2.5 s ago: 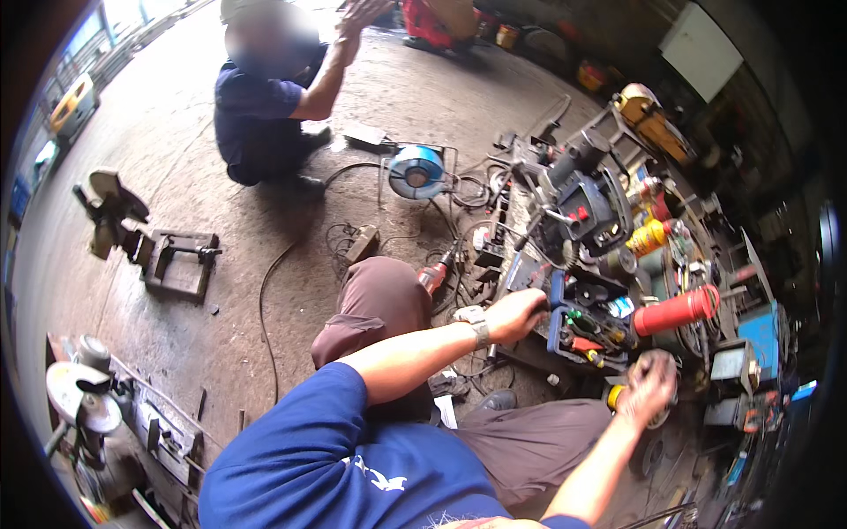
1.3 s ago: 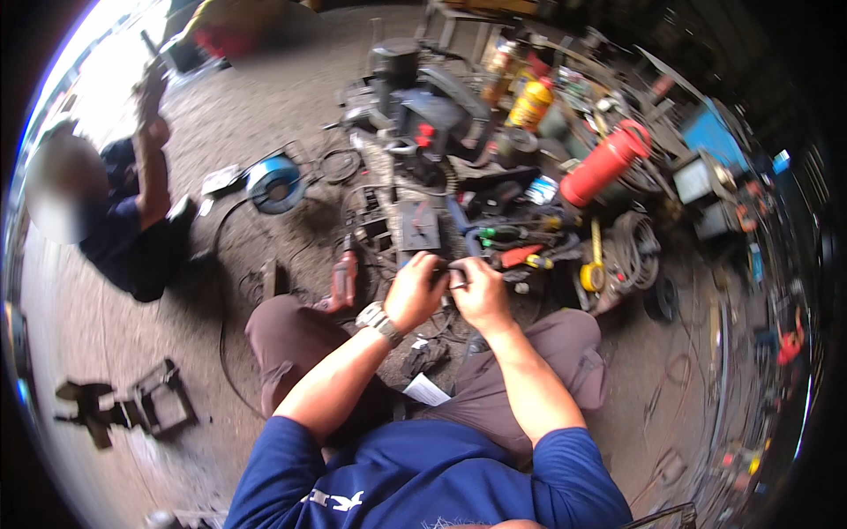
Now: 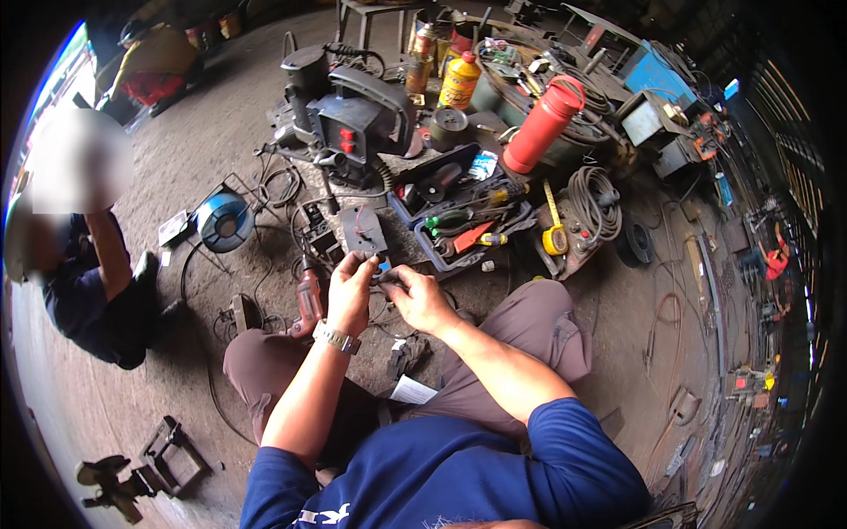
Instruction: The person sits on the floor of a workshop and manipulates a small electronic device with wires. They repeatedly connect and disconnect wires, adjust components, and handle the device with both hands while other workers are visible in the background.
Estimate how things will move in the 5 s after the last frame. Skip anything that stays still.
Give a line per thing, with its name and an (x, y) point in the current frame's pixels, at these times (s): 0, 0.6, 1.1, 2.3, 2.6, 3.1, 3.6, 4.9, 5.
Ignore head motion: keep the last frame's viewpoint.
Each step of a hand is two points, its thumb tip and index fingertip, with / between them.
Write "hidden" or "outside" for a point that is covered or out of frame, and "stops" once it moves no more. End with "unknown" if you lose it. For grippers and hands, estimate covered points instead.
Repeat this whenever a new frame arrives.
thin metal drill bit: (380, 275) (388, 257) (387, 257) (390, 254) (355, 256) (365, 260) (378, 249) (370, 246) (371, 247)
left hand: (375, 259)/(375, 256) (384, 264)/(389, 258) (387, 266)/(392, 260) (389, 260)/(391, 256) (362, 257)/(366, 255) (367, 269)/(368, 266) (391, 252)/(384, 254) (379, 249)/(380, 253) (381, 247)/(383, 253)
right hand: (387, 284)/(387, 276) (390, 274)/(391, 268) (393, 281)/(396, 273) (399, 277)/(400, 264) (577, 211)/(570, 197) (585, 264)/(589, 248) (563, 202)/(560, 191) (490, 181)/(488, 162) (484, 183)/(477, 173)

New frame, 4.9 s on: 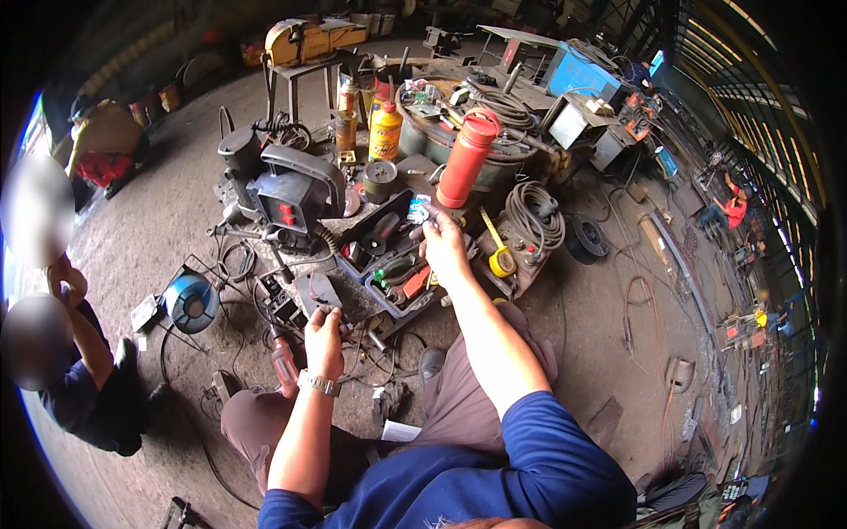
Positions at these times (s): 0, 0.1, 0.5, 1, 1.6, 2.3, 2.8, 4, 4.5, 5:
thin metal drill bit: (328, 307) (330, 307) hidden hidden hidden (336, 296) (336, 293) (335, 296) (348, 294) (335, 295)
left hand: (337, 308)/(339, 312) (338, 306)/(342, 311) (345, 298)/(348, 318) (338, 291)/(343, 308) (336, 296)/(343, 316) (343, 290)/(347, 311) (342, 288)/(348, 302) (341, 299)/(341, 296) (355, 298)/(354, 293) (342, 297)/(338, 290)
right hand: (426, 224)/(422, 206) (422, 228)/(414, 219) (407, 210)/(430, 226) (394, 185)/(427, 196) (325, 256)/(319, 237) (317, 245)/(302, 205) (310, 250)/(299, 205) (390, 256)/(387, 254) (344, 274)/(336, 241) (309, 248)/(306, 199)

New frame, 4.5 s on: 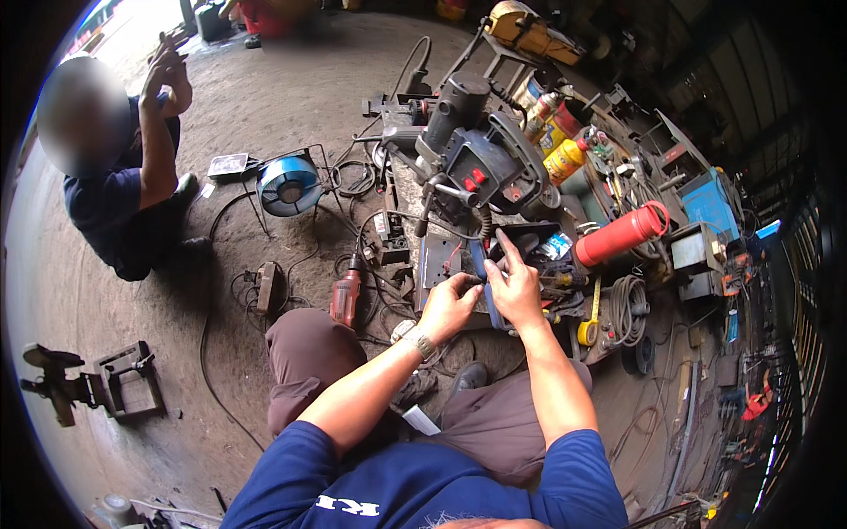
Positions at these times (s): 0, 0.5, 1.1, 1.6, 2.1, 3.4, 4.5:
thin metal drill bit: (472, 280) (463, 274) (455, 265) (454, 264) hidden hidden (499, 320)
left hand: (479, 288)/(476, 282) (471, 281)/(466, 271) (462, 270)/(454, 256) (460, 274)/(450, 254) (462, 276)/(448, 254) (460, 294)/(470, 251) (500, 332)/(505, 311)
right hand: (490, 264)/(501, 232) (467, 218)/(493, 176) (463, 212)/(483, 183) (458, 210)/(484, 180) (455, 215)/(467, 211) (525, 259)/(531, 231) (520, 288)/(508, 265)

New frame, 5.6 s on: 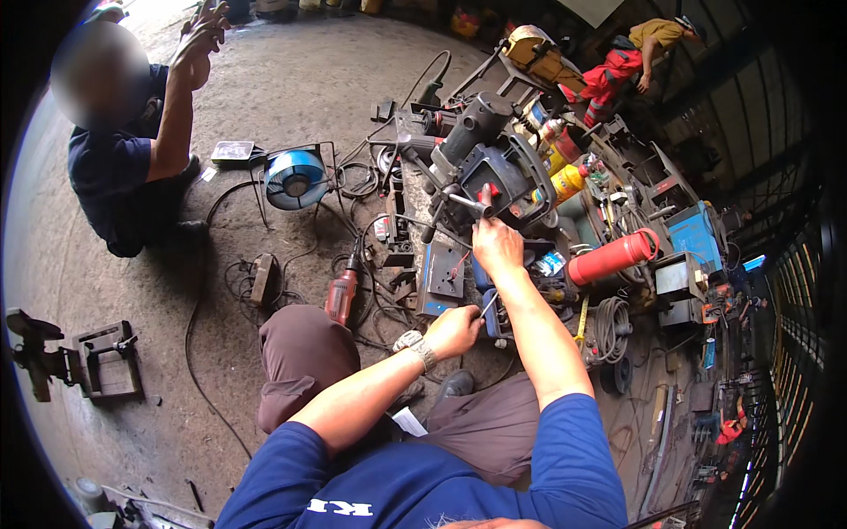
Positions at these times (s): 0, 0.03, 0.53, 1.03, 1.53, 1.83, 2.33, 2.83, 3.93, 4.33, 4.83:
thin metal drill bit: (487, 307) (487, 304) (485, 302) (483, 304) (476, 290) (476, 296) (440, 295) (446, 295) (440, 288) stops
left hand: (481, 320)/(475, 318) (482, 319)/(476, 317) (481, 316)/(476, 313) (479, 318)/(474, 312) (473, 309)/(471, 299) (472, 309)/(469, 301) (436, 296)/(444, 287) (439, 303)/(445, 292) (437, 283)/(439, 277) stops
right hand: (476, 226)/(492, 187) (476, 224)/(492, 185) (469, 223)/(493, 185) (476, 247)/(492, 210) (474, 297)/(473, 293) (483, 296)/(482, 295) (461, 311)/(457, 300) (461, 307)/(459, 300) (439, 310)/(439, 304) (440, 307)/(439, 296) (444, 302)/(443, 292)

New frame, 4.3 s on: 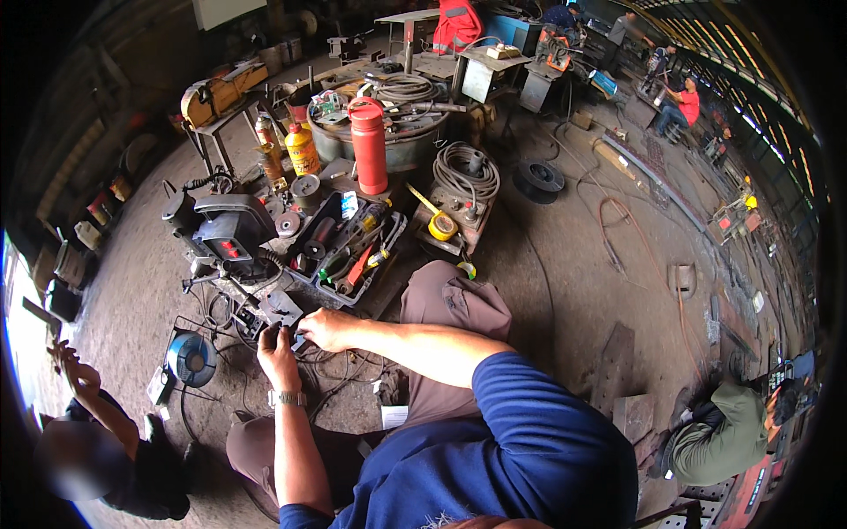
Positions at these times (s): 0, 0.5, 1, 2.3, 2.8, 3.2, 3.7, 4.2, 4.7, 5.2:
right hand: (306, 338)/(301, 331) (302, 332)/(297, 327) (301, 335)/(302, 327) (306, 328)/(309, 324) (298, 325)/(302, 321) (298, 318)/(304, 317) (298, 324)/(302, 324) (284, 324)/(291, 323) (285, 318)/(291, 316) (283, 327)/(290, 325)

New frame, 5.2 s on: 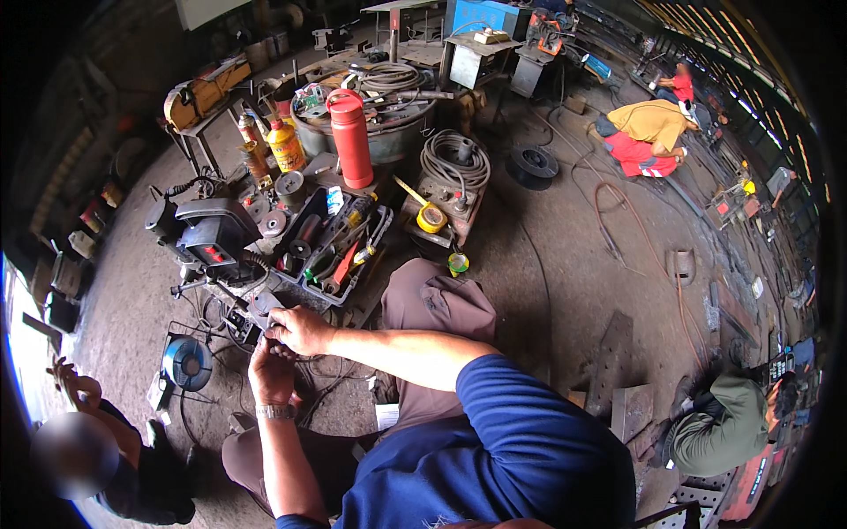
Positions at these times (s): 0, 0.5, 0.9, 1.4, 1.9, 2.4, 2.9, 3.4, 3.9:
thin metal drill bit: (269, 332) (277, 320) (273, 317) (269, 316) (275, 316) (276, 318) (294, 290) (528, 101) hidden
left hand: (263, 339)/(270, 335) (285, 335)/(282, 330) (279, 330)/(286, 329) (272, 331)/(277, 329) (287, 328)/(287, 327) (275, 328)/(281, 326) (278, 318)/(287, 322) (286, 317)/(261, 318) (306, 319)/(265, 315)
right hand: (269, 330)/(276, 327) (281, 317)/(295, 314) (279, 320)/(291, 317) (277, 315)/(286, 312) (282, 315)/(292, 313) (280, 320)/(285, 321) (292, 291)/(298, 288) (529, 121)/(525, 124) (571, 112)/(570, 104)

